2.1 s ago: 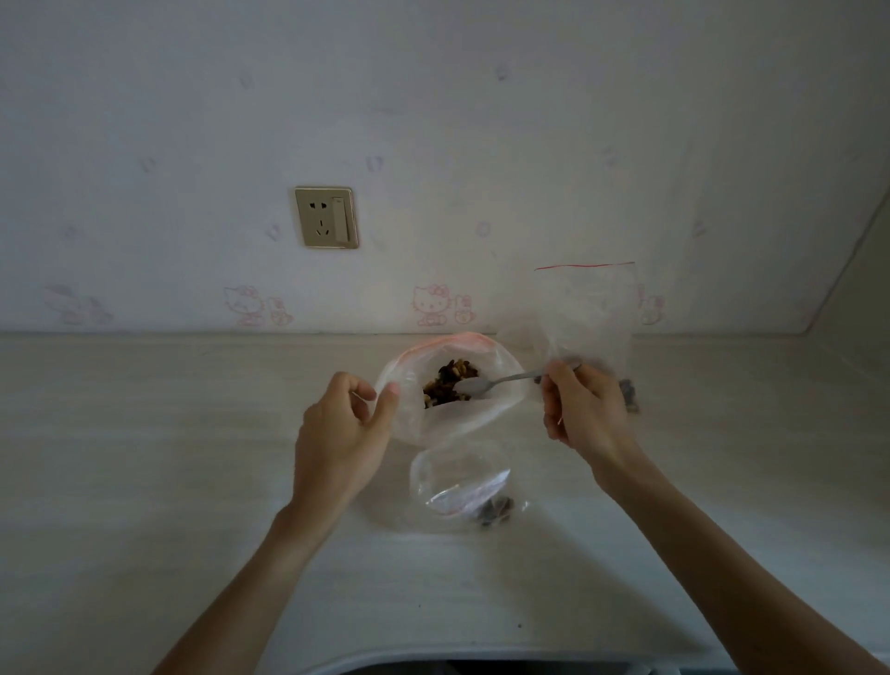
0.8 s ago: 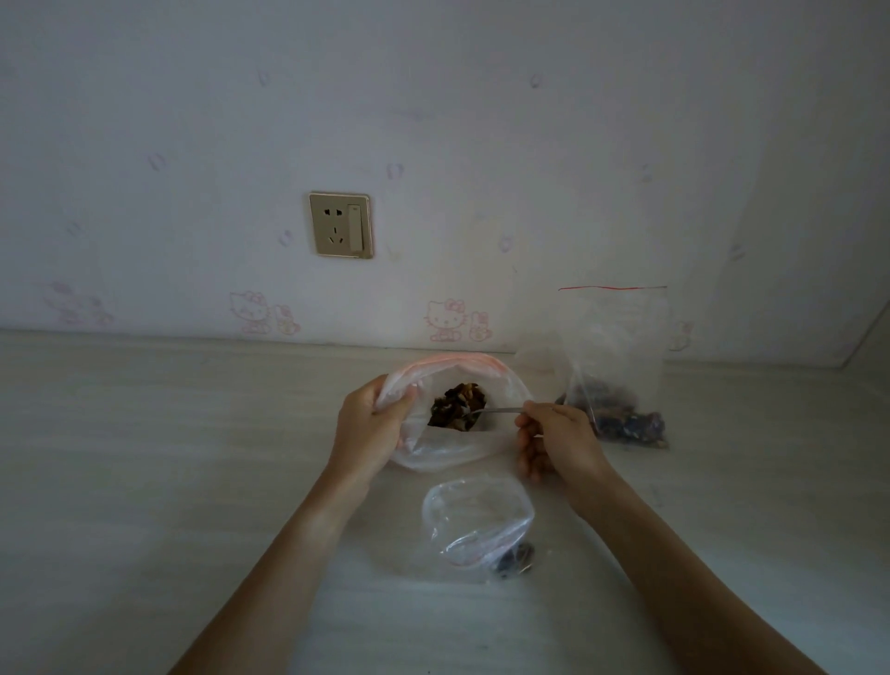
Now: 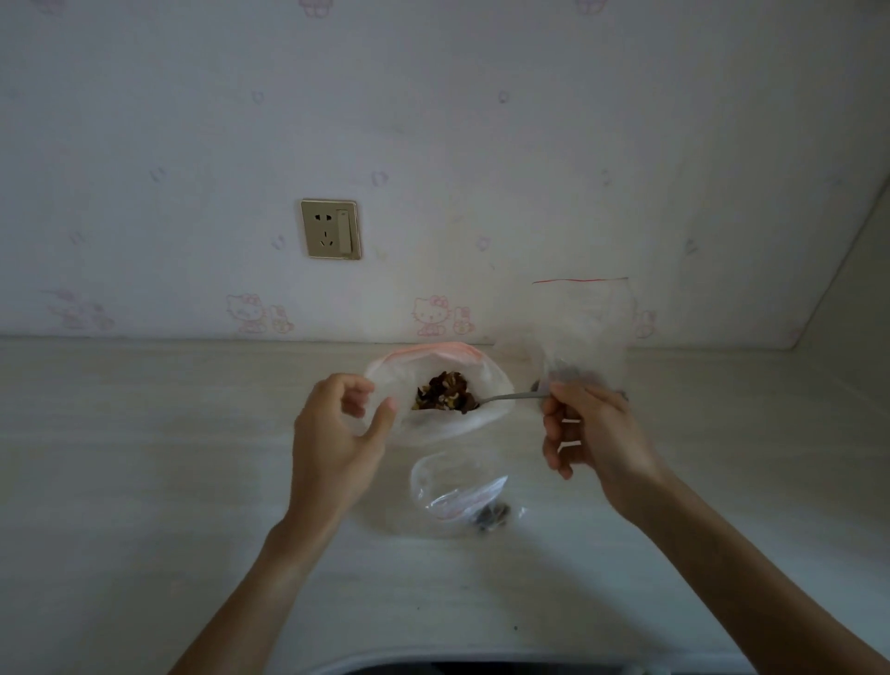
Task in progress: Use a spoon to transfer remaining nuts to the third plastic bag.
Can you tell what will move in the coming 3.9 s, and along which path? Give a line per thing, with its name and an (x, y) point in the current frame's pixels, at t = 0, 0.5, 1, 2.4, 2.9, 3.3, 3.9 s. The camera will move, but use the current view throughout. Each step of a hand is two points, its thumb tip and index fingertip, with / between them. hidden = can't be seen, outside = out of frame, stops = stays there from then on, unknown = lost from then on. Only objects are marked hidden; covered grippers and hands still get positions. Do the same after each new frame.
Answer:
metal spoon: (515, 395) (526, 456) (509, 483) (478, 382) (492, 375) (489, 380) (489, 386)
small clear open plastic bag: (460, 491) (472, 504) (470, 508) (462, 494) stops
left hand: (390, 402)/(373, 394) (437, 471)/(429, 479) (435, 459)/(436, 465) (416, 364)/(406, 367) (410, 377)/(416, 374) (412, 379)/(417, 373) (411, 373)/(417, 364)
right hand: (551, 388)/(545, 418) (569, 438)/(566, 477) (538, 472)/(553, 500) (487, 387)/(497, 402) (505, 363)/(516, 385) (509, 367)/(519, 393) (510, 381)/(506, 401)

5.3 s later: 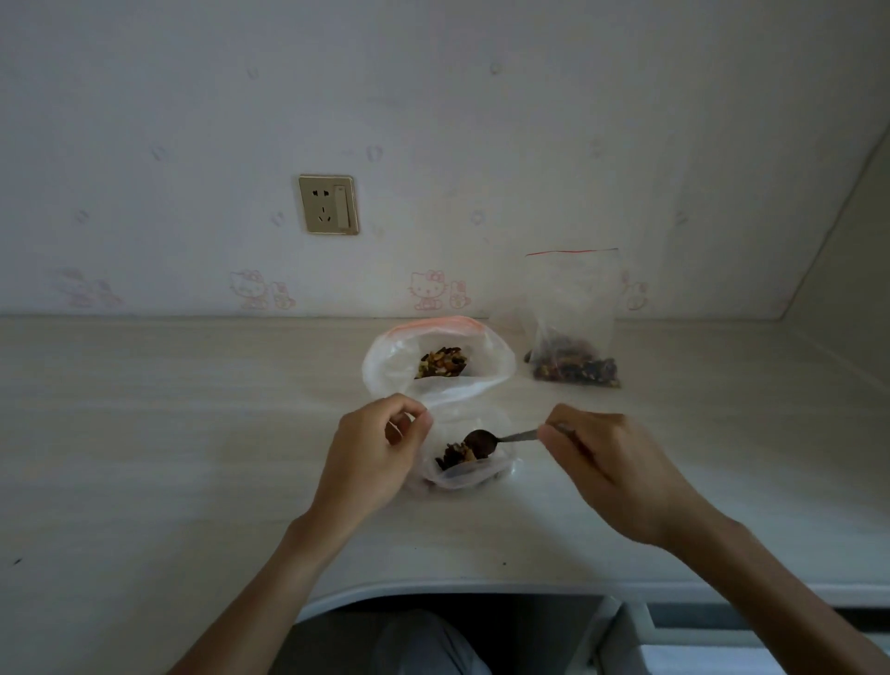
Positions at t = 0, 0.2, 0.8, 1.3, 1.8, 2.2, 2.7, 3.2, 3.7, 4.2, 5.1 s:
metal spoon: (517, 437) (517, 439) (508, 359) (486, 353) (471, 354) (485, 357) (484, 363) (488, 349) (512, 364) (506, 424) (497, 343)
left hand: (429, 417)/(430, 423) (427, 416)/(428, 421) (398, 376)/(378, 398) (417, 372)/(396, 378) (397, 382)/(399, 362) (401, 390)/(404, 360) (408, 390)/(412, 359) (408, 353)/(389, 345) (414, 392)/(391, 400) (430, 415)/(427, 430) (415, 338)/(386, 307)
right hand: (545, 424)/(565, 464) (543, 439)/(563, 463) (552, 350)/(547, 385) (498, 344)/(507, 370) (481, 339)/(495, 366) (507, 348)/(509, 369) (501, 364)/(500, 377) (515, 351)/(512, 365) (549, 361)/(552, 388) (531, 419)/(557, 450) (527, 331)/(523, 364)

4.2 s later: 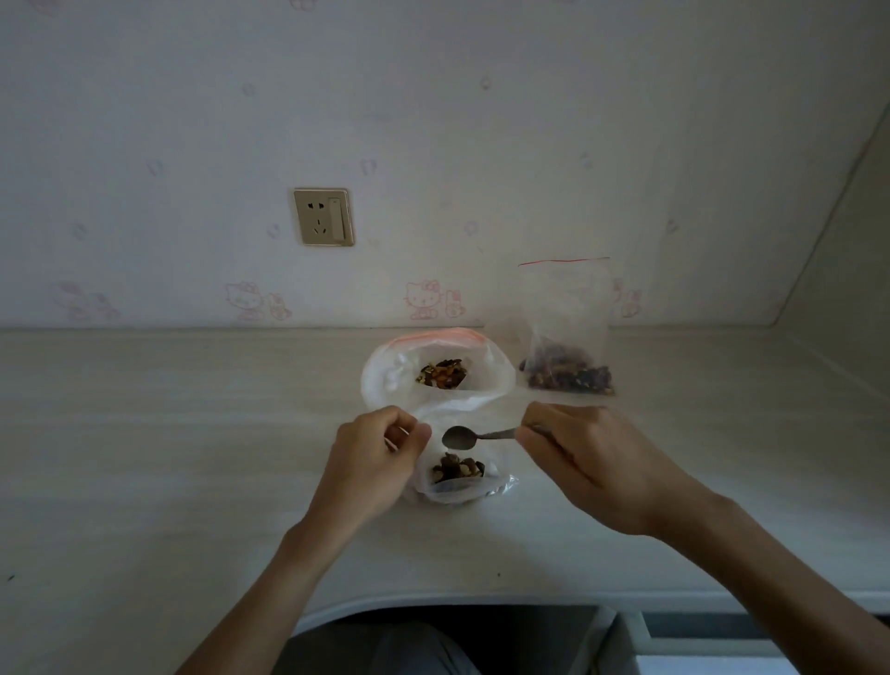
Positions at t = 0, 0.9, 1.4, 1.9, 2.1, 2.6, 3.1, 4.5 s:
metal spoon: (498, 434) (490, 353) (475, 362) (475, 368) (475, 369) (488, 368) (493, 362) (505, 367)
left hand: (424, 426)/(421, 440) (410, 348)/(380, 318) (412, 359)/(400, 371) (405, 369)/(409, 373) (415, 369)/(413, 371) (407, 360)/(411, 350) (393, 364)/(383, 339) (407, 376)/(352, 389)
right hand: (522, 429)/(549, 460) (520, 340)/(516, 373) (485, 359)/(493, 381) (500, 362)/(493, 383) (497, 361)/(487, 383) (513, 363)/(503, 383) (532, 355)/(524, 381) (551, 356)/(542, 389)

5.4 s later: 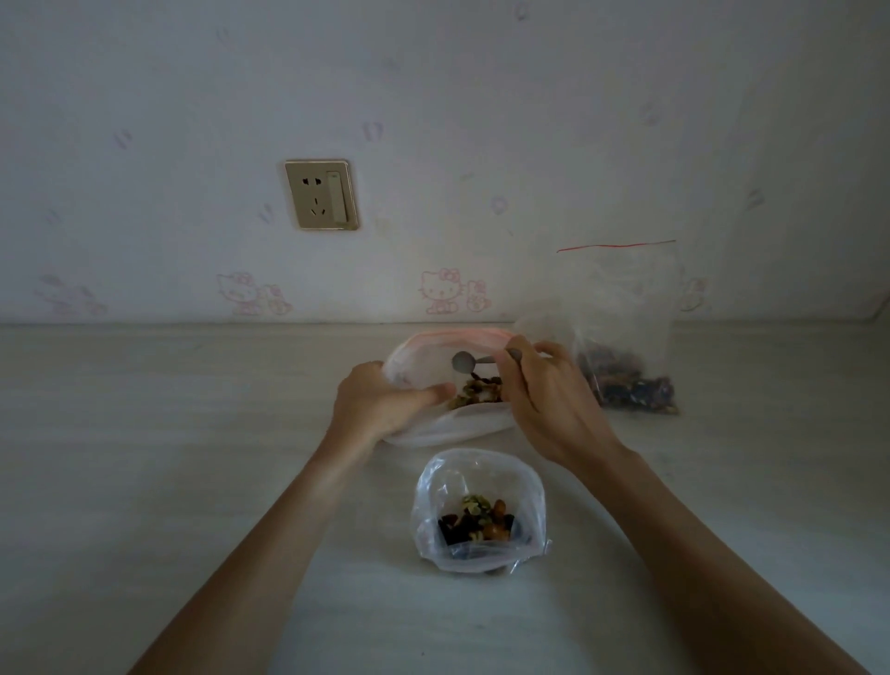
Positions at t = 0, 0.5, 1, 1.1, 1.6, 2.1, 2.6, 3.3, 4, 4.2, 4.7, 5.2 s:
metal spoon: (487, 359) (486, 361) (500, 372) (505, 377) (522, 383) (508, 391) (513, 388) (529, 380) (558, 507) (551, 505) (537, 374) (513, 375)
large plastic bag with pink zip rim: (451, 385) (450, 379) (459, 388) (463, 394) (471, 394) (464, 387) (469, 391) (460, 394) stops
left hand: (459, 383)/(417, 389) (409, 379)/(406, 388) (459, 400)/(403, 399) (460, 411)/(405, 408) (427, 397)/(426, 393) (448, 384)/(439, 366) (438, 416)/(443, 375) (417, 373)/(383, 337) (448, 459)/(445, 466) (450, 460)/(447, 469) (440, 350)/(406, 312) (452, 360)/(433, 376)
right hand: (507, 348)/(502, 370) (498, 327)/(522, 363) (521, 351)/(524, 387) (526, 353)/(529, 387) (539, 360)/(551, 399) (530, 380)/(511, 413) (537, 374)/(519, 409) (574, 369)/(556, 409) (602, 514)/(602, 528) (608, 508)/(601, 520) (583, 353)/(558, 399) (532, 357)/(548, 394)

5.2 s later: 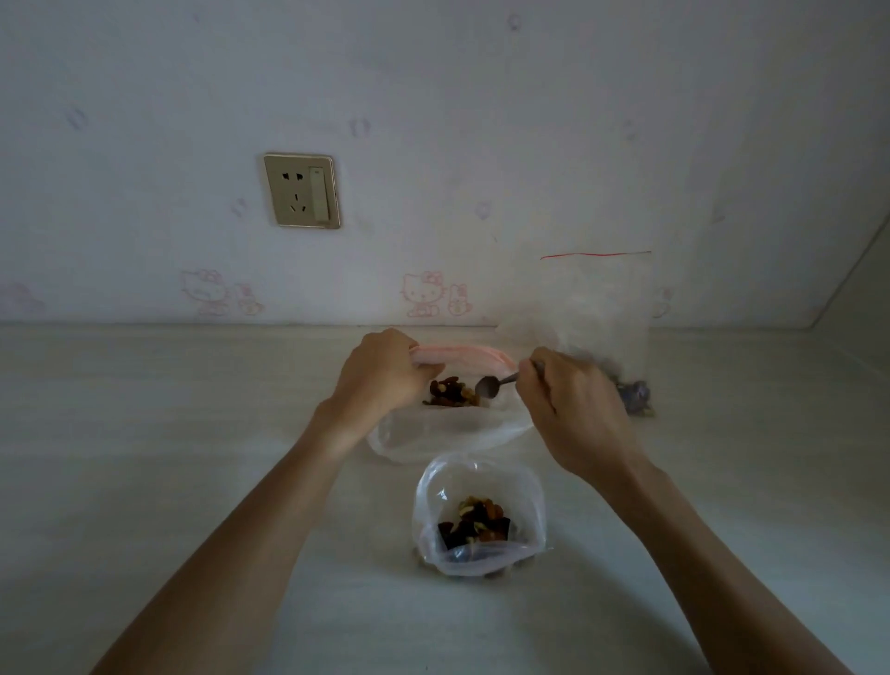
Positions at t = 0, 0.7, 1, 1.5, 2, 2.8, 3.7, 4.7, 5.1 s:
metal spoon: (508, 379) (517, 388) (508, 384) (515, 387) (515, 381) (564, 493) (527, 379) (525, 406) (515, 410)
large plastic bag with pink zip rim: (452, 399) (455, 401) (456, 398) (451, 395) (446, 395) (446, 395) (446, 395) (458, 416) (461, 413)
left hand: (439, 364)/(420, 380) (434, 370)/(427, 385) (447, 368)/(442, 376) (426, 369)/(417, 378) (427, 365)/(410, 334) (446, 453)/(455, 474) (403, 374)/(353, 357) (417, 430)/(415, 411) (452, 427)/(435, 394)
right hand: (524, 361)/(543, 397) (543, 367)/(557, 406) (536, 376)/(530, 413) (544, 383)/(536, 409) (551, 376)/(543, 409) (615, 463)/(624, 530) (578, 361)/(570, 416) (561, 386)/(573, 436) (539, 386)/(562, 434)

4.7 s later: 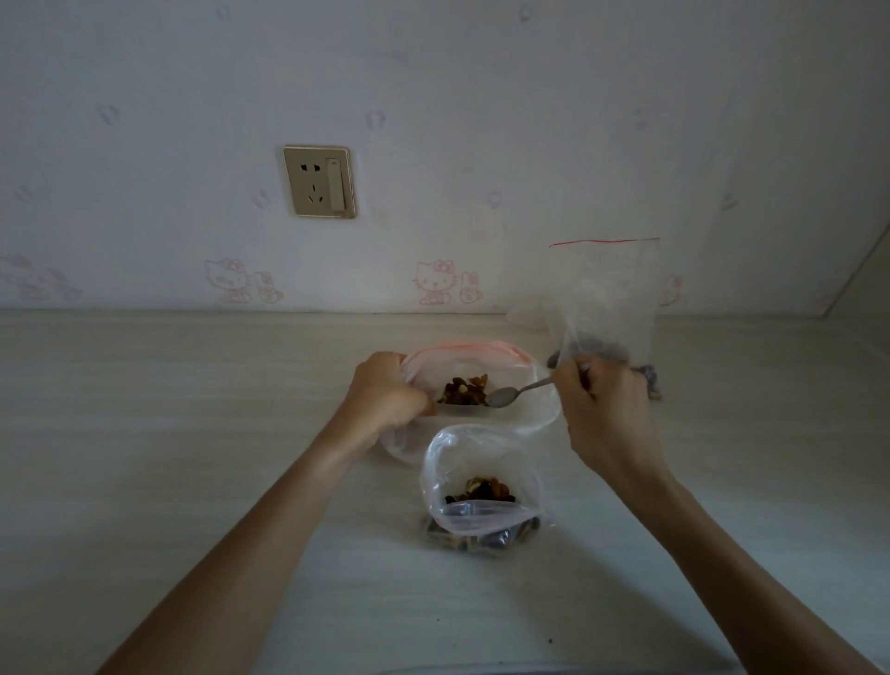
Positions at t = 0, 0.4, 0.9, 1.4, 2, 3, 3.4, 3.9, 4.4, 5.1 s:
metal spoon: (533, 385) (523, 389) (516, 399) (516, 393) (533, 379) (575, 490) (575, 429) (539, 378) (533, 397) (513, 401)
left hand: (429, 411)/(428, 393) (463, 407)/(447, 376) (448, 399)/(438, 389) (458, 400)/(452, 387) (446, 352)/(436, 347) (465, 436)/(462, 449) (439, 401)/(428, 419) (454, 374)/(400, 343) (459, 409)/(423, 394) (445, 387)/(439, 369)
right hand: (568, 367)/(579, 414) (546, 367)/(567, 410) (545, 398)/(541, 431) (543, 389)/(537, 420) (568, 376)/(560, 409) (618, 494)/(640, 527) (638, 414)/(645, 481) (580, 361)/(578, 415) (554, 378)/(575, 426) (540, 392)/(551, 438)

